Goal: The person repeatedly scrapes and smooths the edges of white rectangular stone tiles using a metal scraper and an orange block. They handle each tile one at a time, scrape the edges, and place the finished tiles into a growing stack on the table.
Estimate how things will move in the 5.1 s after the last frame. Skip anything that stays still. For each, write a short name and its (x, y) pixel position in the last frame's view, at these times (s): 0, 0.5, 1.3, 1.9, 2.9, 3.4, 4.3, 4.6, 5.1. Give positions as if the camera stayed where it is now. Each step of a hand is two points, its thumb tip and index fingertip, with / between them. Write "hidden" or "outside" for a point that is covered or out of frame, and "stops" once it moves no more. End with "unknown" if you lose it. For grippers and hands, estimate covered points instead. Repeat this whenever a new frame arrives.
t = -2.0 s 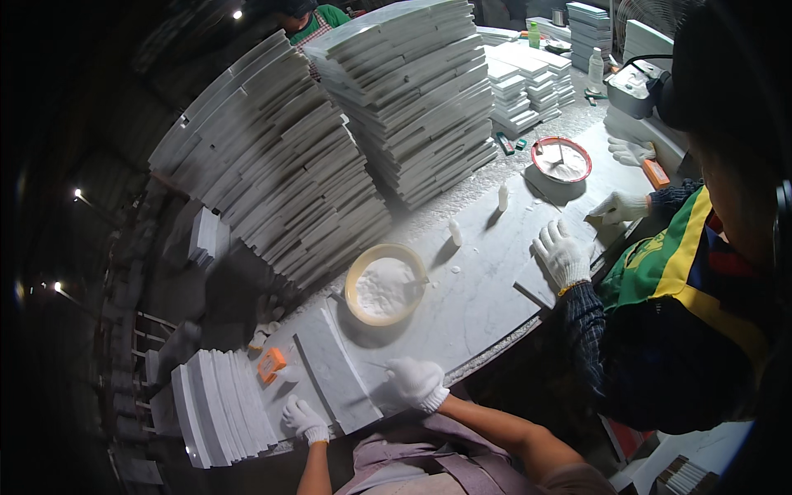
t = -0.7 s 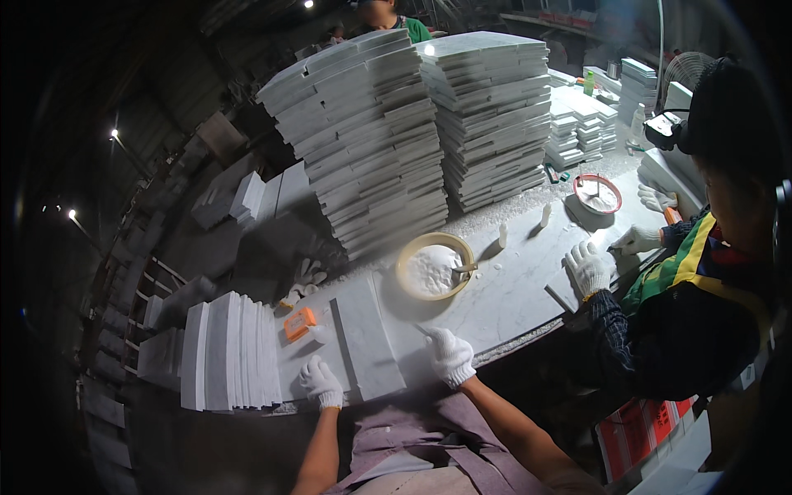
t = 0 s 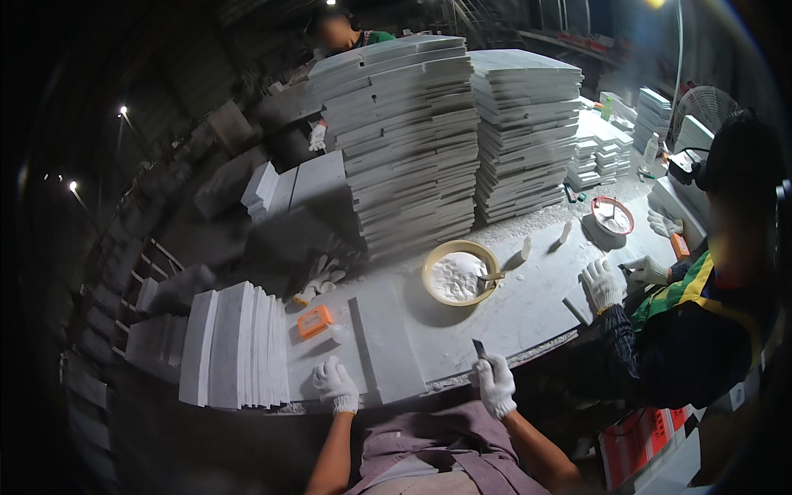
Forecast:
thin metal scraper blade: (480, 351) (496, 380) (478, 371) (469, 371) (456, 335) (456, 335) (456, 337) (455, 337) (487, 346)
left hand: (340, 365)/(336, 361) (345, 367)/(338, 360) (346, 367)/(339, 360) (350, 373)/(342, 366) (381, 380)/(364, 364) (421, 373)/(399, 345) (419, 371)/(404, 351) (421, 368)/(409, 350) (414, 369)/(407, 358)
right hand: (482, 364)/(479, 360) (498, 393)/(497, 389) (479, 384)/(478, 383) (471, 384)/(471, 382) (461, 347)/(461, 338) (459, 347)/(460, 339) (462, 345)/(462, 340) (460, 345)/(461, 339) (490, 358)/(490, 353)

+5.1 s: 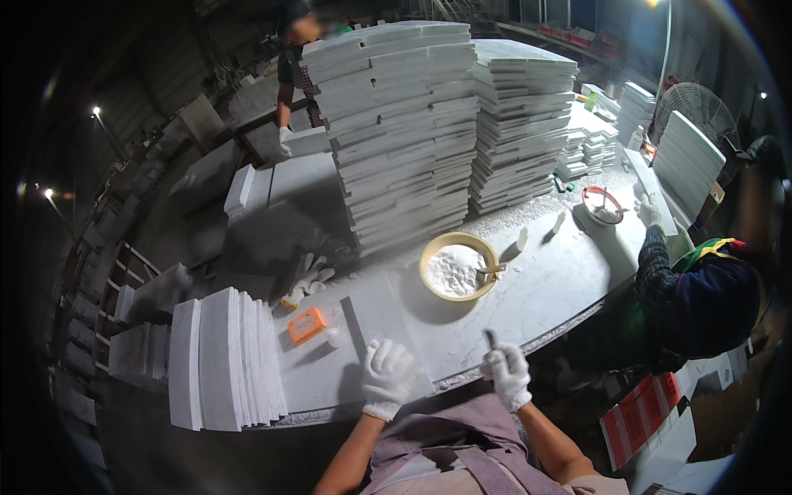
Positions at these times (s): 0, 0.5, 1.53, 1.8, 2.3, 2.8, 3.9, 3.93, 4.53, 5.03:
thin metal scraper blade: (491, 340) (493, 339) (484, 343) (470, 335) (410, 348) (399, 352) (395, 353) (395, 354) (400, 358) (407, 376)
left hand: (417, 368)/(409, 358) (427, 372)/(409, 353) (438, 393)/(423, 362) (453, 404)/(442, 378) (413, 405)/(398, 385) stops
right hand: (495, 352)/(494, 347) (495, 353)/(490, 352) (488, 357)/(484, 354) (473, 352)/(472, 340) (431, 354)/(417, 342) (424, 358)/(406, 347) (421, 358)/(399, 346) (420, 358)/(398, 346) (422, 370)/(401, 351) (429, 373)/(407, 366)

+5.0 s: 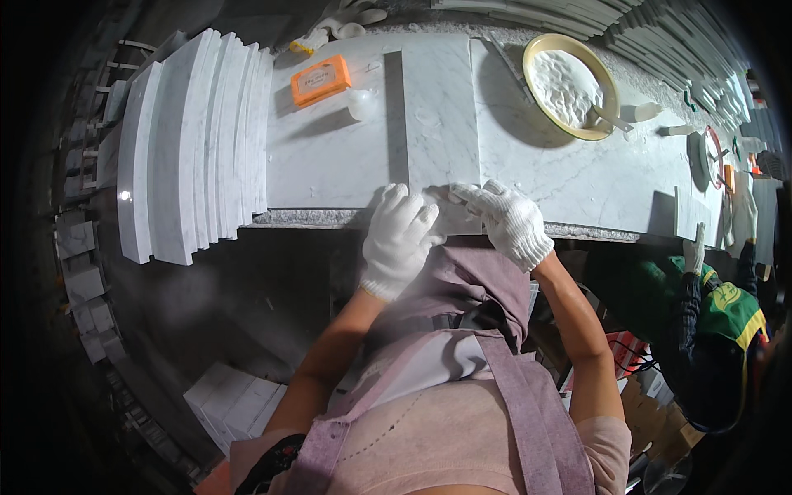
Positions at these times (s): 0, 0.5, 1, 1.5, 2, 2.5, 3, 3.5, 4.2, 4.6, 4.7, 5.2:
thin metal scraper blade: (447, 194) (448, 151) (543, 191) (527, 160) (446, 125) (436, 116) (428, 109) (402, 111) (441, 121) (454, 122) (442, 135) (495, 257)
left hand: (438, 239)/(433, 213) (438, 239)/(434, 214) (439, 201)/(421, 161) (439, 157)/(438, 127) (430, 193)/(416, 153) (429, 186)/(418, 154) (432, 197)/(419, 157) (435, 192)/(418, 151) (430, 188)/(415, 162) (424, 188)/(408, 168) (414, 188)/(396, 170) (436, 196)/(431, 164)
right hand: (477, 202)/(453, 180) (474, 193)/(453, 156) (547, 218)/(543, 193) (520, 189)/(521, 179) (455, 154)/(451, 116) (440, 150)/(438, 106) (427, 141)/(430, 102) (415, 138)/(414, 105) (452, 133)/(436, 105) (456, 134)/(443, 111) (453, 156)/(437, 130) (499, 287)/(489, 262)

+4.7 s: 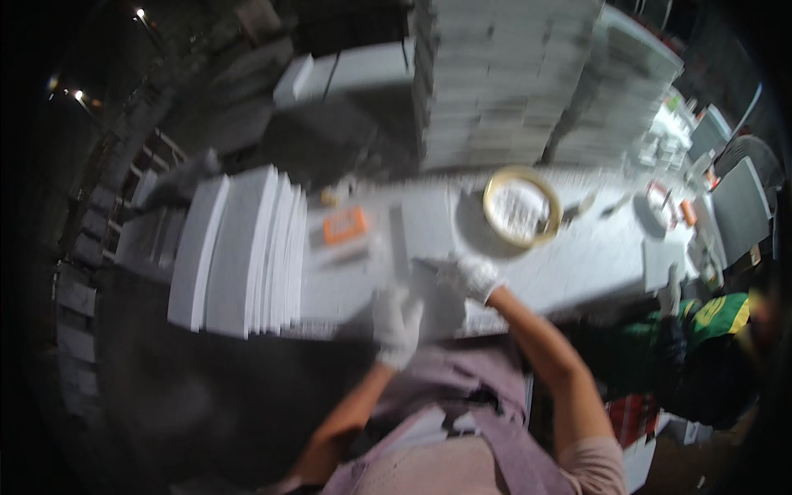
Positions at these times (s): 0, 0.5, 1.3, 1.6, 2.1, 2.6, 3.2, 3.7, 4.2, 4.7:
thin metal scraper blade: (434, 265) (483, 347) (463, 304) (479, 310) (492, 311) (522, 233) (518, 230) (499, 292) (463, 296) (487, 294)
left hand: (417, 305)/(403, 292) (433, 308)/(428, 284) (468, 309)/(464, 301) (463, 334)/(455, 333) (460, 335)/(454, 335) (450, 346)/(448, 336) (451, 348)/(450, 336) (452, 348)/(453, 334) (451, 354)/(452, 339) (410, 316)/(398, 302)
right hand: (444, 280)/(430, 262) (489, 366)/(480, 353) (472, 327)/(470, 326) (490, 321)/(487, 325) (504, 319)/(499, 320) (535, 240)/(535, 232) (530, 234)/(529, 233) (516, 298)/(512, 292) (478, 309)/(478, 297) (493, 313)/(490, 299)

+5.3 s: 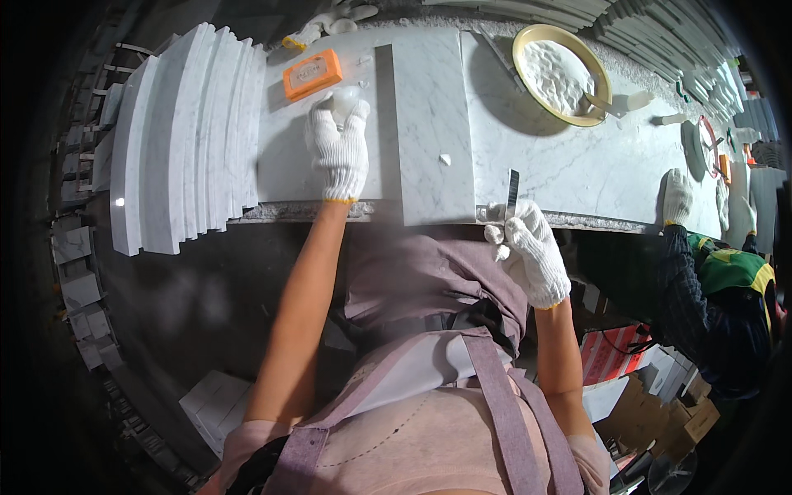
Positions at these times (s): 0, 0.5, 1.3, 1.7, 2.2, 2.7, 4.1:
thin metal scraper blade: (512, 194) (469, 177) (454, 167) (450, 157) (446, 156) (447, 155) (505, 145)
small translucent glue bottle: (348, 105) (364, 148) (365, 148) (364, 147) (365, 147) (366, 146) (395, 166)
left hand: (364, 106)/(342, 103) (379, 148)/(351, 134) (380, 152)/(353, 137) (381, 152)/(353, 137) (381, 149)/(351, 134) (381, 149)/(352, 134) (382, 178)/(386, 147)
right hand: (509, 217)/(502, 211) (477, 201)/(473, 169) (472, 189)/(457, 163) (467, 185)/(455, 159) (465, 185)/(451, 156) (465, 186)/(452, 156) (502, 175)/(506, 147)

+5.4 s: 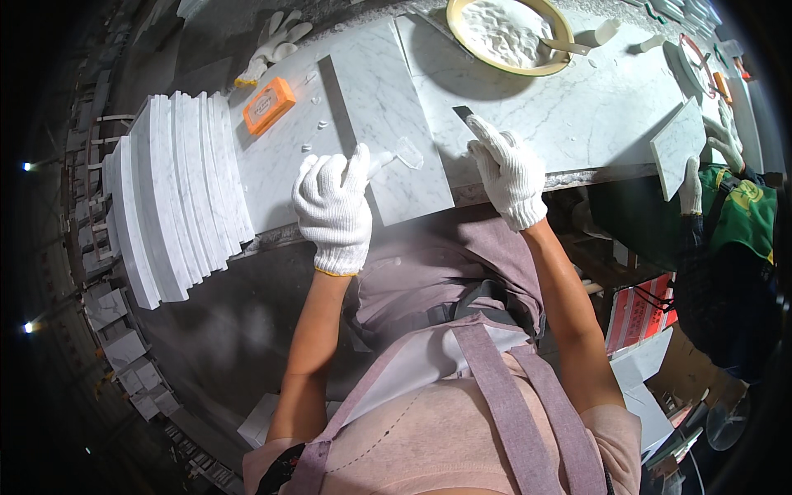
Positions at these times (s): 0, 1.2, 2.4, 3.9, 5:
thin metal scraper blade: (468, 120) (469, 119) (506, 51) (408, 113) (395, 125)
small translucent glue bottle: (370, 166) (369, 167) (317, 158) (323, 155) (324, 152)
left hand: (356, 178)/(361, 149) (353, 175)/(360, 148) (330, 159)/(301, 153) (337, 154)/(306, 146) (337, 154)/(309, 151)
right hand: (480, 150)/(472, 119) (480, 150)/(473, 119) (514, 55)/(510, 50) (432, 122)/(415, 99) (422, 145)/(405, 127)

